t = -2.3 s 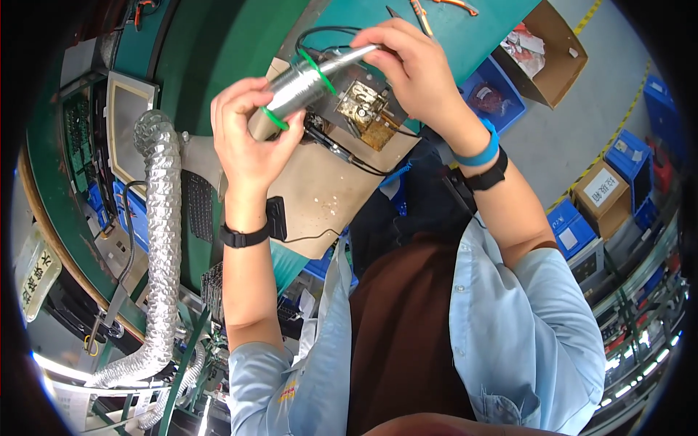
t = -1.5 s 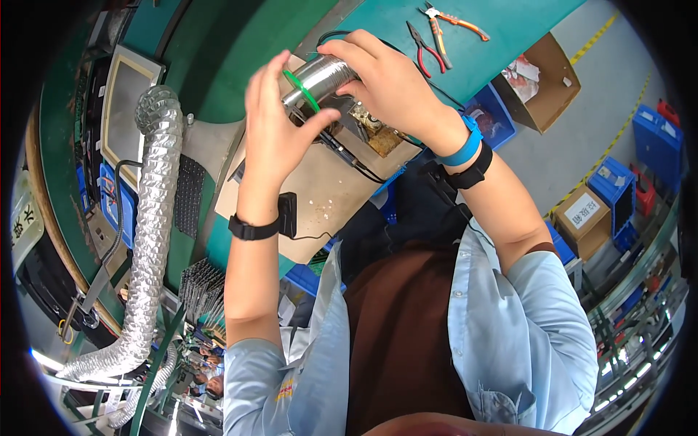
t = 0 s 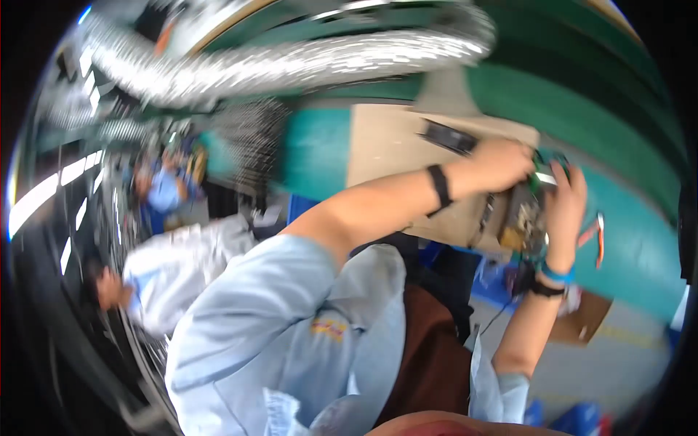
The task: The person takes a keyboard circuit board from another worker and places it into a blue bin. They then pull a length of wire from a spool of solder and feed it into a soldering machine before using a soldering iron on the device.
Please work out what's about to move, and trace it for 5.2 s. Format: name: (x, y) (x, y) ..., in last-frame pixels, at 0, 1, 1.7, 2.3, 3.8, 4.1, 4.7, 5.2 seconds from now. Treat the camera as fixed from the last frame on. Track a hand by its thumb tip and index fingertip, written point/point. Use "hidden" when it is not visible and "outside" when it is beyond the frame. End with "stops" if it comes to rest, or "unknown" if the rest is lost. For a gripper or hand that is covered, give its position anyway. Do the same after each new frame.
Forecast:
black soldering iron: (485, 215) (485, 215) (485, 215) (485, 215) (485, 215) (485, 215) (485, 213) (458, 241)
left hand: (518, 176)/(515, 170) (445, 206)/(458, 185) (417, 207)/(426, 185) (379, 205)/(389, 189) (367, 203)/(371, 194) (370, 201)/(374, 193) (372, 189)/(375, 180) (368, 189)/(372, 181)
right hand: (554, 188)/(555, 159) (570, 207)/(570, 195) (568, 181)/(566, 175) (543, 262)/(544, 247) (387, 248)/(379, 245) (442, 223)/(428, 202) (492, 232)/(496, 208) (450, 245)/(459, 230)

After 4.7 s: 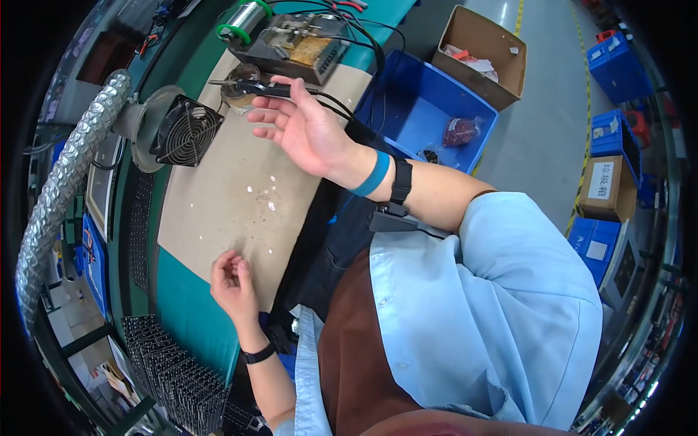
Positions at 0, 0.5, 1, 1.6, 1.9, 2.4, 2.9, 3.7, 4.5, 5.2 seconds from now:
black soldering iron: (265, 89) (279, 126) (289, 122) (305, 123) (253, 110) (249, 102) (242, 110) (269, 102) (254, 113) (230, 138)
left hand: (243, 261)/(235, 252) (235, 264)/(225, 253) (263, 257)/(250, 241) (305, 154)/(307, 135) (243, 109)/(258, 92) (232, 95)/(249, 85) (235, 107)/(246, 101) (252, 100)/(266, 88) (277, 130)/(292, 121) (246, 172)/(256, 165)
right hand: (297, 82)/(272, 80) (280, 136)/(263, 120) (306, 129)/(288, 114) (318, 131)/(303, 106) (325, 156)/(318, 122) outside (246, 27)/(253, 34) (374, 136)/(340, 138) (297, 133)/(279, 95) (270, 130)/(250, 130)

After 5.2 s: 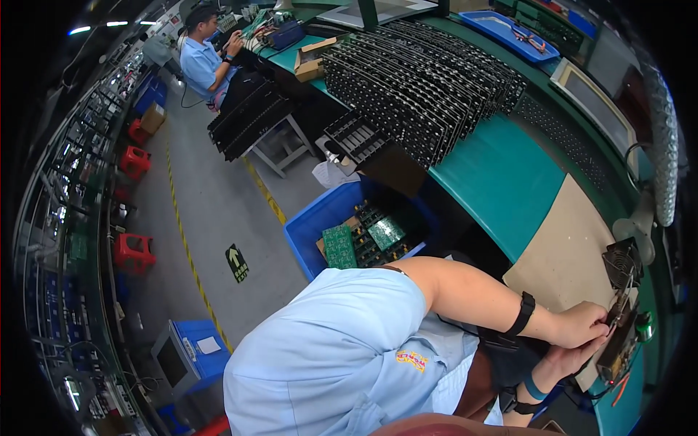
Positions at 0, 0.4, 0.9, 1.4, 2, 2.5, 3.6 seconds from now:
black soldering iron: (614, 316) (614, 325) (595, 344) stops
black keyboard circuit board: (560, 136) (560, 136) (560, 136) (560, 136) (545, 132) (544, 132) (551, 129)
left hand: (602, 329)/(598, 331) (593, 351)/(592, 344) (552, 357)/(573, 346) (563, 163)/(556, 149) (518, 114)/(493, 98) (517, 106)/(504, 100) (513, 77)/(508, 83)
right hand: (602, 340)/(605, 319) (597, 360)/(597, 340) (594, 372)/(600, 351) stops

